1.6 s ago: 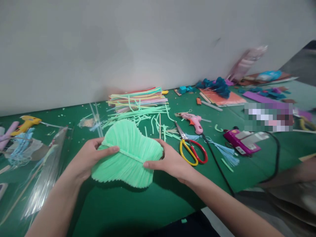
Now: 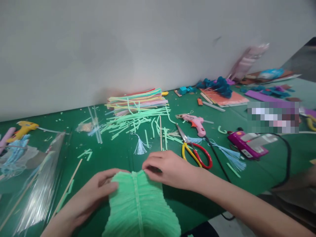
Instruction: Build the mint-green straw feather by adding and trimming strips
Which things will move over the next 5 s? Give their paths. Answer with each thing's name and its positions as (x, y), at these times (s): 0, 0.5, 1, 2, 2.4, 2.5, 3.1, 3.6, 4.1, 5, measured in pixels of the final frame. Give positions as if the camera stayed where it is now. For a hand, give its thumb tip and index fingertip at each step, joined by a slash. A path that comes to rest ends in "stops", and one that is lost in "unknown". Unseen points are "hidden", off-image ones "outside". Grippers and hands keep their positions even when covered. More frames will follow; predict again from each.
mint-green pipe cleaner feather: (140, 209) (146, 201) (143, 204) (143, 188) (141, 191) (140, 190) (139, 195) (140, 194) (140, 194) (138, 195)
left hand: (121, 186)/(125, 176) (143, 175)/(141, 171) (142, 177)/(145, 175) (138, 169)/(136, 159) (141, 168)/(139, 162) (141, 167)/(139, 158) (142, 170)/(139, 157) (140, 162)/(136, 153) (139, 159)/(137, 153) (137, 161)/(140, 164)
right hand: (148, 170)/(146, 173) (148, 171)/(150, 173) (144, 170)/(148, 175) (137, 157)/(140, 161) (134, 160)/(138, 163) (133, 157)/(138, 164) (135, 165)/(143, 167) (136, 159)/(141, 163) (136, 157)/(141, 163) (147, 163)/(144, 163)

